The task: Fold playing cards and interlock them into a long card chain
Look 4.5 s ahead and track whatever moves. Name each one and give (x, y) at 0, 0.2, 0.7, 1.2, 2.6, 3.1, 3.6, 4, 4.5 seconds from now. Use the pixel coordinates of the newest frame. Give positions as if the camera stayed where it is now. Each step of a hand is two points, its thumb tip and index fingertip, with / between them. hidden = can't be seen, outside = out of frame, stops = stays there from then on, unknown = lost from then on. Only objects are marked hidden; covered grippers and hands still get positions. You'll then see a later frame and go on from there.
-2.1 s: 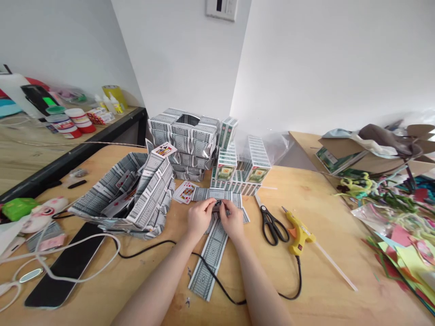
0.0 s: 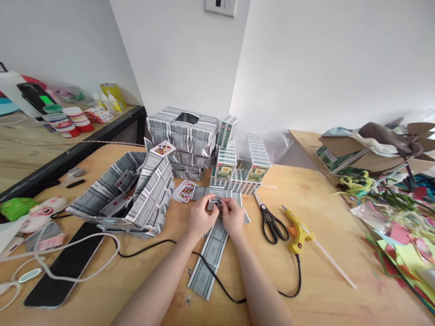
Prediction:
left hand: (213, 207)/(215, 196) (212, 205)/(215, 199) (212, 205)/(213, 192) (210, 201)/(214, 196) (217, 205)/(218, 205) (221, 211)/(219, 207) (217, 207)/(216, 204) (217, 207)/(216, 205) (218, 211)/(218, 209)
right hand: (224, 203)/(220, 202) (223, 203)/(219, 203) (225, 201)/(222, 200) (221, 203)/(221, 199) (236, 196)/(232, 195) (233, 197)/(234, 199) (229, 198)/(219, 201) (228, 198)/(220, 195) (226, 199)/(222, 192)

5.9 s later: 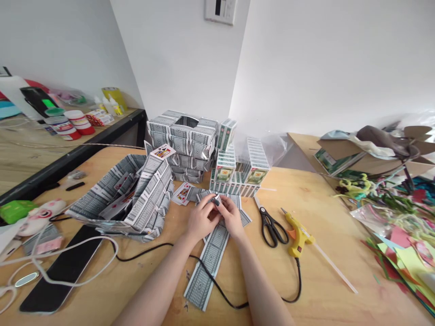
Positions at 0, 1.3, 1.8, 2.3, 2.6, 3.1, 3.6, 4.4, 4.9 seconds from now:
left hand: (218, 213)/(219, 211) (209, 200)/(205, 199) (214, 209)/(214, 199) (212, 208)/(214, 192) (210, 208)/(215, 193) (208, 209)/(214, 194) stops
right hand: (219, 204)/(218, 197) (223, 203)/(225, 191) (224, 202)/(222, 194) (224, 202)/(221, 197) (222, 203)/(220, 199) (220, 205)/(221, 203) stops

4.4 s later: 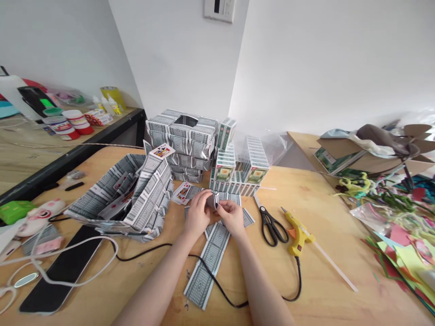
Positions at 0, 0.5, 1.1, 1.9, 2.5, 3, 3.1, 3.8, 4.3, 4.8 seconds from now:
left hand: (205, 209)/(213, 195) (206, 209)/(212, 194) (209, 208)/(213, 194) (207, 209)/(213, 195) (208, 208)/(214, 195) (206, 208)/(213, 194) (206, 208)/(213, 194) (210, 204)/(211, 191) (213, 203)/(209, 213) (209, 202)/(209, 213)
right hand: (217, 206)/(217, 204) (218, 206)/(217, 203) (219, 206)/(217, 202) (218, 205)/(216, 203) (221, 203)/(218, 204) (217, 207)/(216, 197) (217, 208)/(216, 197) (220, 204)/(221, 203) (220, 203)/(220, 210) (224, 200)/(223, 209)

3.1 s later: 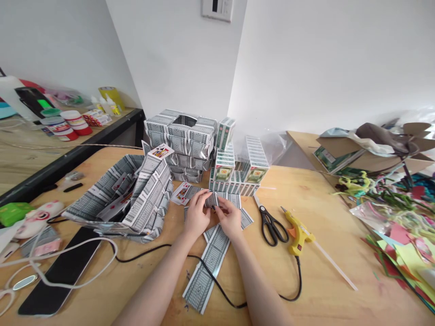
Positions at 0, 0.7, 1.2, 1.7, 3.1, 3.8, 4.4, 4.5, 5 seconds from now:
folded interlocked playing-card square: (212, 200) (214, 201) (215, 210) (216, 207) hidden (194, 216) stops
face playing card: (182, 193) (182, 193) (182, 193) (182, 193) (182, 193) (190, 191) (191, 191) (194, 191) (215, 206)
left hand: (206, 208)/(213, 194) (210, 204)/(211, 192) (212, 203)/(209, 213) (208, 202)/(209, 214) (196, 203)/(197, 189) (194, 202)/(193, 190) (183, 198)/(185, 189) (186, 198)/(187, 190) (196, 201)/(198, 190)
right hand: (217, 208)/(216, 198) (220, 204)/(221, 203) (219, 204)/(220, 210) (223, 200)/(222, 210) (239, 201)/(239, 197) (244, 203)/(244, 199) (236, 201)/(235, 197) (232, 200)/(231, 196) (226, 200)/(224, 204)

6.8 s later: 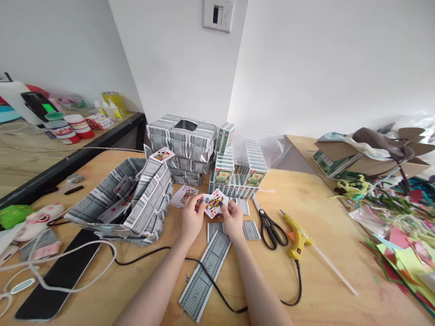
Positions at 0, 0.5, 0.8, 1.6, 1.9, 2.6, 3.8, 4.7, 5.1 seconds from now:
face playing card: (209, 200) (207, 206) (207, 207) (205, 206) (205, 207) (205, 207) (210, 209) (222, 208) (222, 208)
left hand: (204, 203)/(204, 196) (210, 204)/(210, 202) (210, 204)/(211, 203) (209, 206)/(210, 201) (209, 206)/(210, 201) (209, 207)/(211, 200) (212, 210)/(212, 207) (210, 206)/(208, 209) (208, 204)/(206, 213)

